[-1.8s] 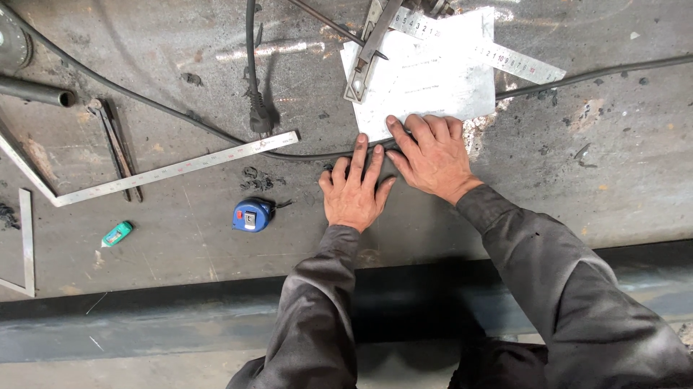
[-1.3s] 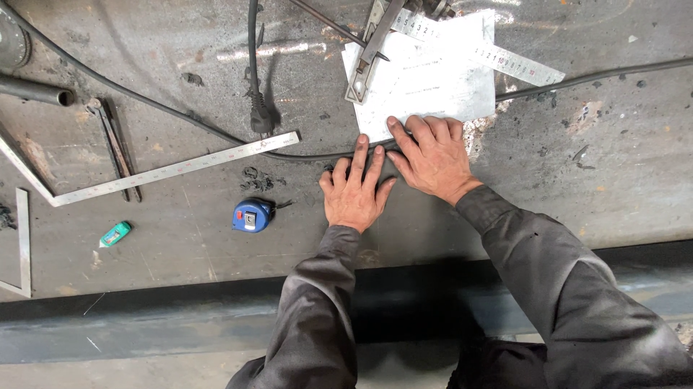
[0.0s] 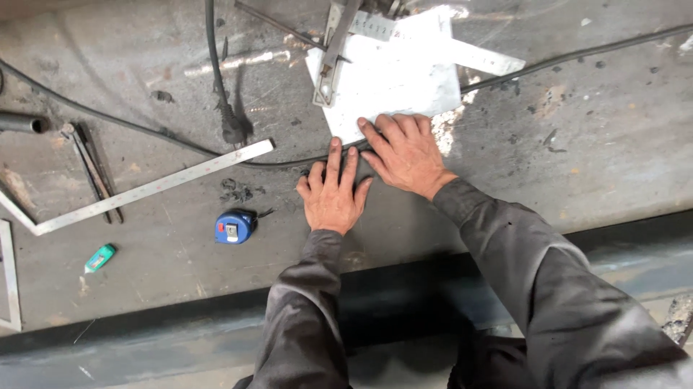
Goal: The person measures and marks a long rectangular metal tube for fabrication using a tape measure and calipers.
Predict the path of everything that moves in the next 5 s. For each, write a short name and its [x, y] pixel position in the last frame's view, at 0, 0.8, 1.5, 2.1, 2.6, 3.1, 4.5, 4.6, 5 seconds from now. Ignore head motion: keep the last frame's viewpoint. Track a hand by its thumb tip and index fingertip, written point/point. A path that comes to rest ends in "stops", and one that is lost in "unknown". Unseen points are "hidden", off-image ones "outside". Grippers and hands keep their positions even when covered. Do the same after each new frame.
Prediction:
long black power cable: [360, 145] [383, 145] [388, 136] stops
right hand: [368, 157]/[362, 122] [474, 124]/[480, 109] [467, 112]/[473, 102] [454, 120]/[466, 100] stops

